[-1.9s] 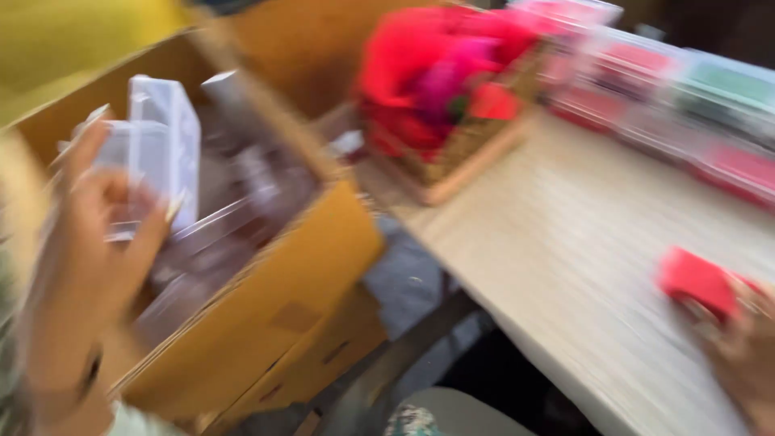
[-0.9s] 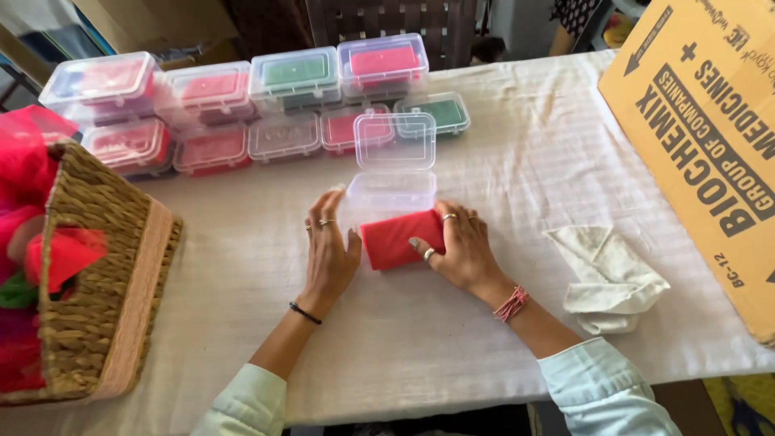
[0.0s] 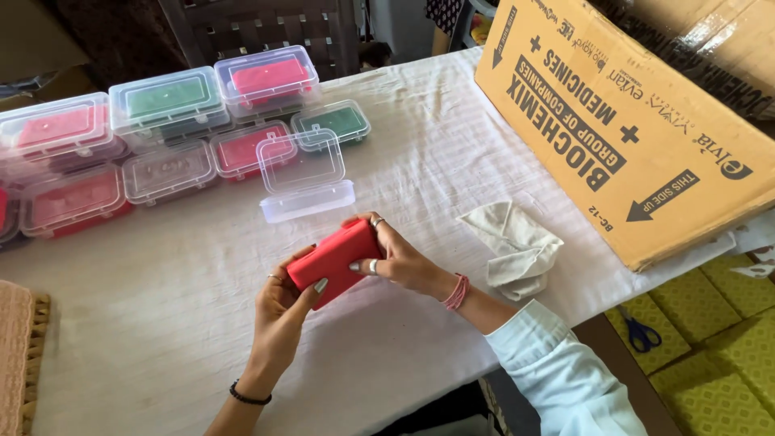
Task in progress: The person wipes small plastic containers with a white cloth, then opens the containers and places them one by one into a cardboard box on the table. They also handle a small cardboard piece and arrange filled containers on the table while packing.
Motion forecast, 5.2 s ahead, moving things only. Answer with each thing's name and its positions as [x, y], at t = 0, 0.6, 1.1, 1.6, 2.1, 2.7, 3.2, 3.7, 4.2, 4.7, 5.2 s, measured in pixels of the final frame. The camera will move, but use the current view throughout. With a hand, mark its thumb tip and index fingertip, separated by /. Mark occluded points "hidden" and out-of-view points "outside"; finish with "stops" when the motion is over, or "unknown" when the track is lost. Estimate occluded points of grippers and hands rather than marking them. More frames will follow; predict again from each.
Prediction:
clear plastic hinged container: [306, 194] [306, 194] [325, 213] [341, 220] [340, 223] [343, 226] [339, 225] [338, 223] [337, 227] [340, 221] [337, 230]
red soap bar: [333, 263] [341, 244] [382, 189] [351, 229] [343, 234] stops
white cloth: [513, 246] [513, 246] [513, 246] [513, 246] [513, 246] [513, 246] [513, 246] [513, 246] [404, 152] [392, 168] [420, 247]
left hand: [318, 282]/[309, 249] [301, 268]/[282, 224] [328, 261]/[310, 250] [339, 274]/[308, 244] [339, 274]/[305, 243] [340, 274]/[307, 241] [341, 275]/[309, 241] [340, 274]/[306, 240] [336, 276]/[307, 242] [338, 272]/[306, 236] [337, 277]/[310, 222]
right hand: [358, 269]/[344, 225] [363, 251]/[354, 213] [393, 200]/[402, 166] [377, 214]/[374, 192] [371, 215]/[371, 197] [377, 208]/[380, 186] [378, 216]/[393, 215] [379, 217]/[385, 214] [385, 132]/[397, 76] [382, 134]/[365, 123] [378, 237]/[369, 231]

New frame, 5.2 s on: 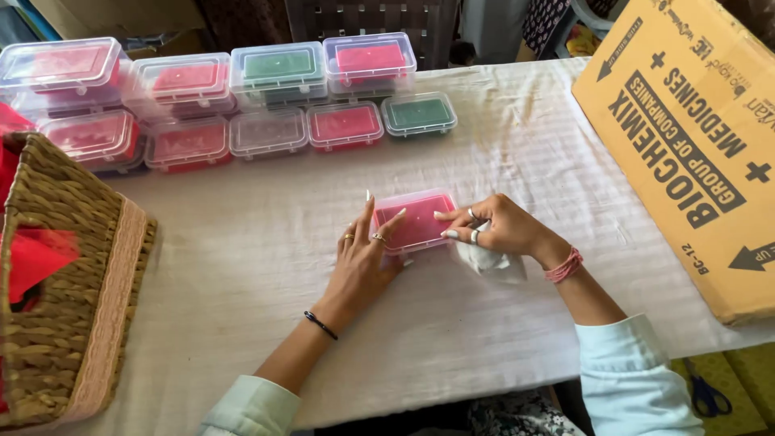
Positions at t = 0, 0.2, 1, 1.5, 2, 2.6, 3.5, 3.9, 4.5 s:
clear plastic hinged container: [414, 222] [415, 224] [412, 223] [414, 224] [418, 227] [425, 217] [408, 105] stops
red soap bar: [414, 224] [415, 226] [411, 224] [413, 225] [419, 228] [425, 219] [411, 107] stops
white cloth: [489, 256] [482, 258] [471, 262] [473, 265] [520, 217] [485, 252] [459, 155] stops
left hand: [402, 267]/[391, 208] [400, 265]/[403, 217] [407, 263]/[399, 216] [405, 263]/[397, 217] [402, 266]/[397, 215] [409, 274]/[381, 205] [405, 272]/[383, 213] [403, 274]/[382, 214] [396, 281]/[376, 220]
right hand: [452, 236]/[444, 229] [456, 247]/[441, 230] [448, 247]/[441, 227] [449, 250]/[441, 228] [519, 188]/[519, 184] [454, 240]/[449, 204] [438, 133]/[441, 104] [442, 138]/[439, 99] [446, 135]/[476, 86]

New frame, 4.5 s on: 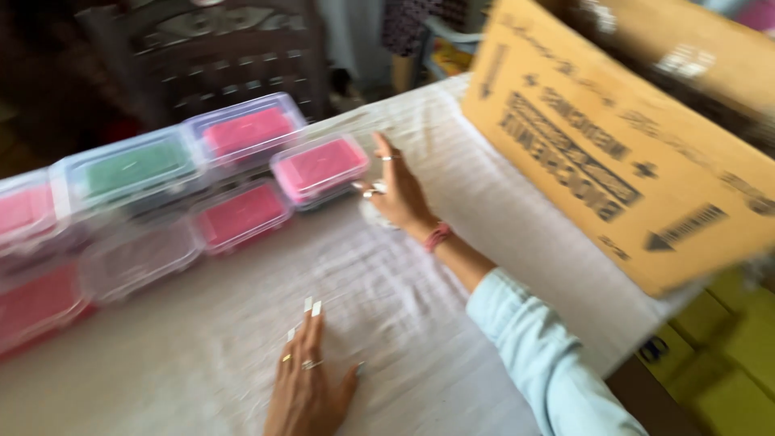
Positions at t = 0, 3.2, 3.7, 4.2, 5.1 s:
white cloth: [378, 206] [478, 264] [478, 264] [478, 264] [277, 338]
tan rectangular bar: hidden hidden [344, 254] [279, 324] [260, 313]
left hand: [358, 369]/[313, 311] [353, 356]/[325, 313] [339, 364]/[251, 325] [317, 352]/[236, 308] [249, 347]/[259, 305]

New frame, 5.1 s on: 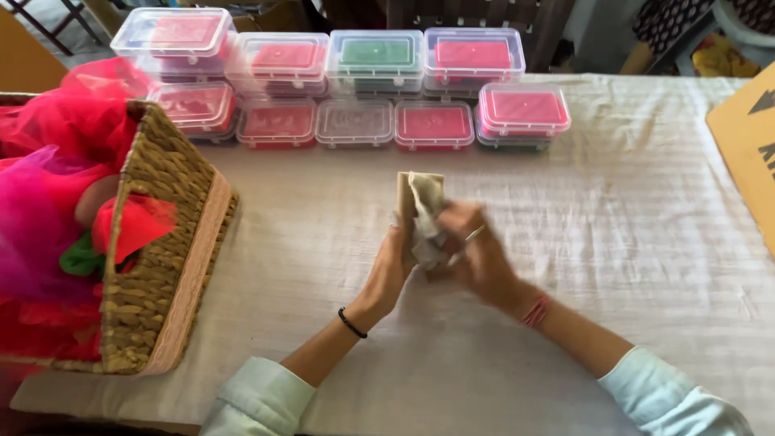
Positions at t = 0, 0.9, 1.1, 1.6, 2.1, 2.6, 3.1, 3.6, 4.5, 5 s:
white cloth: [429, 223] [402, 237] [450, 190] [409, 234] [463, 203] [443, 217] [493, 178] [438, 218] [473, 193] [447, 201]
tan rectangular bar: [415, 208] [416, 214] [417, 226] [400, 210] [411, 221] [420, 242] [419, 200] [446, 177] [445, 195] [452, 191]
left hand: [399, 226]/[416, 204] [376, 228]/[401, 216] [381, 232]/[397, 219] [371, 221]/[394, 214] [395, 220]/[409, 221] [412, 230]/[411, 197] [423, 216]/[423, 180] [410, 195]/[442, 192] [421, 196]/[448, 191] [418, 198]/[443, 192]
right hand: [442, 244]/[443, 214] [439, 264]/[411, 239] [450, 246]/[433, 216] [433, 262]/[408, 249] [473, 226]/[464, 194] [454, 254]/[450, 234] [503, 199]/[508, 172] [445, 230]/[432, 198] [474, 220]/[470, 204] [471, 229]/[463, 215]

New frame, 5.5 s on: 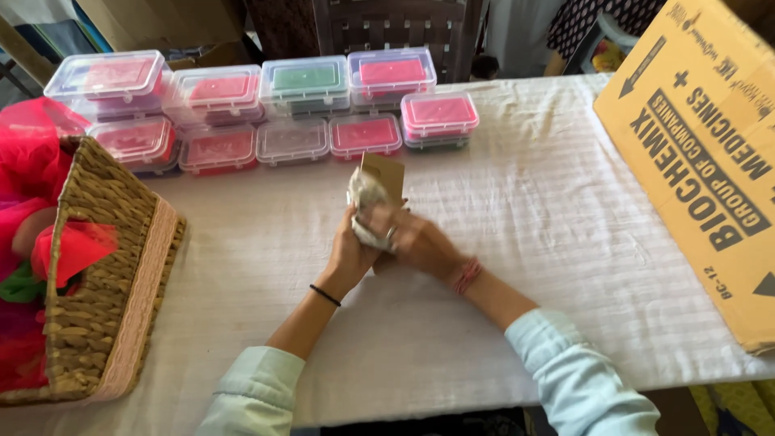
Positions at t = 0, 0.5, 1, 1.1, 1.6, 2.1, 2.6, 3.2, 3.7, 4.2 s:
white cloth: [369, 207] [401, 193] [413, 184] [382, 202] [392, 187] [401, 192] [446, 182] [416, 190] [438, 198] [449, 181]
tan rectangular bar: [381, 189] [389, 204] [394, 201] [391, 191] [403, 202] [387, 198] [400, 208] [390, 208] [413, 220] [428, 221]
left hand: [356, 203]/[385, 198] [363, 204]/[390, 200] [366, 204]/[390, 198] [364, 204]/[386, 198] [370, 207]/[395, 204] [359, 201]/[385, 195] [372, 207]/[386, 207] [378, 215]/[355, 174] [399, 224]/[383, 184] [410, 229]/[399, 198]
right hand: [388, 239]/[376, 221] [408, 216]/[398, 198] [422, 211]/[409, 182] [414, 225]/[396, 198] [408, 221]/[395, 205] [415, 214]/[404, 196] [462, 184]/[449, 175] [413, 208]/[408, 177] [440, 194]/[435, 169] [447, 188]/[442, 162]

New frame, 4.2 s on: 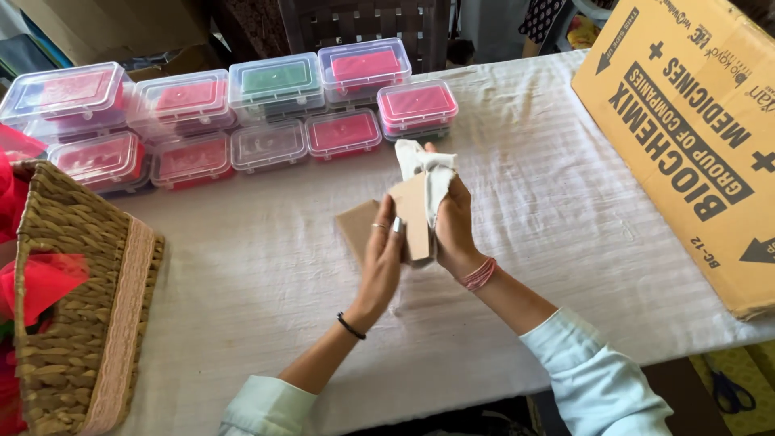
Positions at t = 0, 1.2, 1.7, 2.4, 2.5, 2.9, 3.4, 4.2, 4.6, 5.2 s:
white cloth: [430, 176] [367, 203] [358, 217] [383, 211] [362, 220] [411, 199] [428, 195] [371, 229] [374, 229] [378, 232]
tan rectangular bar: [412, 218] [362, 211] [351, 202] [357, 199] [358, 199] [413, 240] [392, 227] [345, 192] [348, 215] [349, 212]
left hand: [394, 227]/[381, 196] [357, 209]/[380, 193] [349, 220]/[373, 204] [363, 218]/[395, 205] [350, 211]/[385, 194] [393, 235]/[405, 221] [375, 216]/[390, 213] [338, 207]/[357, 199] [343, 210]/[371, 200] [341, 209]/[370, 199]
right hand: [428, 183]/[421, 158] [381, 233]/[364, 199] [370, 248]/[363, 219] [384, 242]/[382, 202] [374, 254]/[363, 211] [418, 206]/[409, 179] [437, 195]/[423, 188] [375, 246]/[374, 230] [381, 246]/[367, 211] [378, 246]/[368, 209]

